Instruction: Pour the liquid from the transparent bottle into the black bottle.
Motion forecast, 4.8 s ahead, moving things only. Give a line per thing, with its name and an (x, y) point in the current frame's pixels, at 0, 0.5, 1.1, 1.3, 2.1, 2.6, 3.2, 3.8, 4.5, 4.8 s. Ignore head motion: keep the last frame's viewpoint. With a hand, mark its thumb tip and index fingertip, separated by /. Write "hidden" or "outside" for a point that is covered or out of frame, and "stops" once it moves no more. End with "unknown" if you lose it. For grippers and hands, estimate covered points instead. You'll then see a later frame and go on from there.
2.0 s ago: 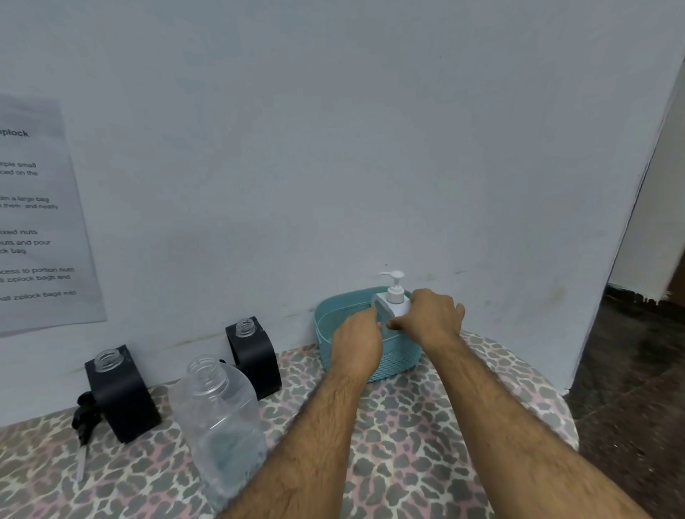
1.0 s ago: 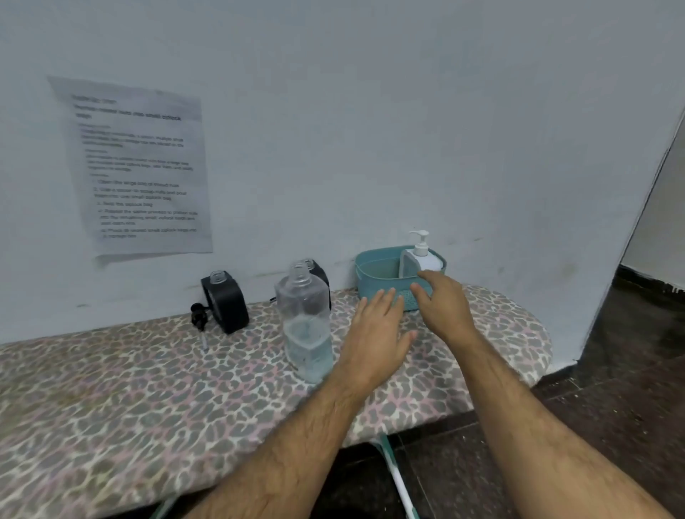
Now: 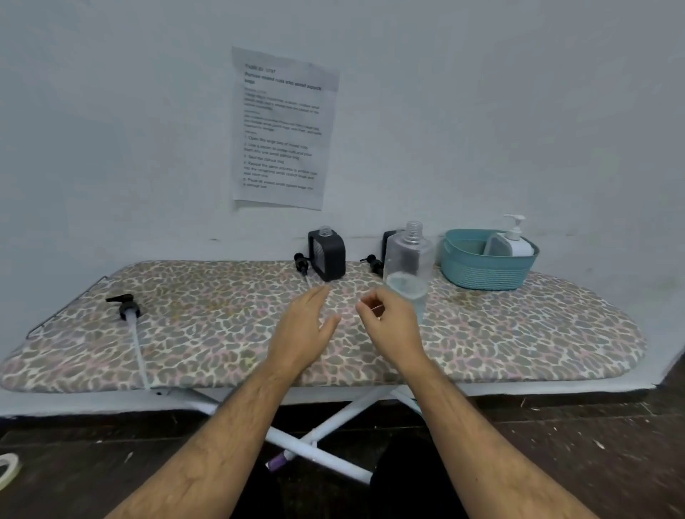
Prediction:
black square dispenser bottle: (326, 254) (326, 254) (331, 254) (335, 258) (316, 307) (318, 303) stops
large transparent bottle: (408, 270) (408, 270) (408, 270) (408, 270) (408, 270) (408, 270) (408, 274) (381, 274) (372, 279) (371, 279)
left hand: (339, 310)/(326, 282) (307, 304)/(295, 280) (308, 307)/(298, 293) (305, 304)/(297, 290) (310, 309)/(294, 284) (317, 308)/(298, 288) (319, 314)/(301, 288) (315, 302)/(302, 286) (322, 315)/(302, 290) (324, 316)/(304, 290)
right hand: (359, 302)/(361, 307) (321, 276)/(341, 263) (324, 260)/(340, 259) (330, 267)/(345, 260) (334, 313)/(331, 285) (396, 284)/(428, 292) (381, 296)/(414, 277) (377, 307)/(396, 278) (389, 304)/(397, 267) (392, 300)/(397, 264)

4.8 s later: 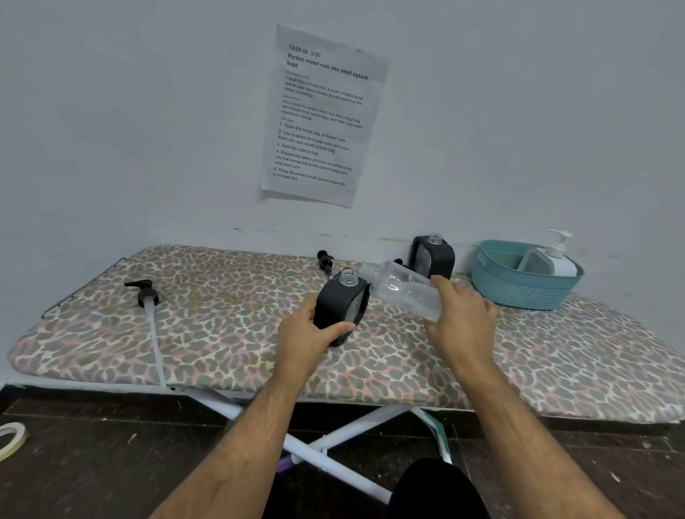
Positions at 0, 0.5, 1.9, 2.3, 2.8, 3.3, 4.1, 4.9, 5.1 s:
large transparent bottle: (405, 289) (405, 286) (406, 275) stops
right hand: (426, 313)/(434, 275) (433, 315)/(433, 272) (454, 299)/(433, 257) (452, 297)/(434, 257) (451, 294)/(433, 255) stops

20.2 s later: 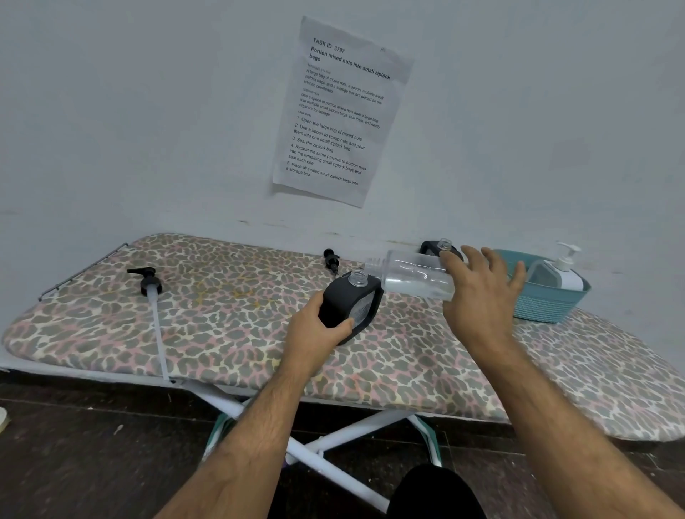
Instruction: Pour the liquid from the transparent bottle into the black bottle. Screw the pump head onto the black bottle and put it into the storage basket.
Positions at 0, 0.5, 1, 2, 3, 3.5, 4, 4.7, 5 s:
black square dispenser bottle: (352, 305) (352, 304) (352, 304) (354, 305) (353, 307) (354, 307) (319, 302) (313, 300) (313, 301)
large transparent bottle: (416, 275) (413, 279) (437, 291) (466, 301) stops
left hand: (353, 319)/(340, 292) (352, 319)/(339, 292) (352, 319)/(340, 292) (345, 316)/(333, 293) (322, 300)/(310, 276) (284, 299)/(277, 281) (310, 309)/(292, 278) (300, 313)/(289, 286) (299, 315)/(289, 288)
right hand: (465, 302)/(446, 261) (432, 313)/(440, 270) (418, 312)/(448, 290) (447, 320)/(501, 316) (365, 328)/(376, 291) (362, 324)/(375, 295) (331, 318)/(343, 288) (339, 251)/(344, 252) (327, 247)/(337, 267)

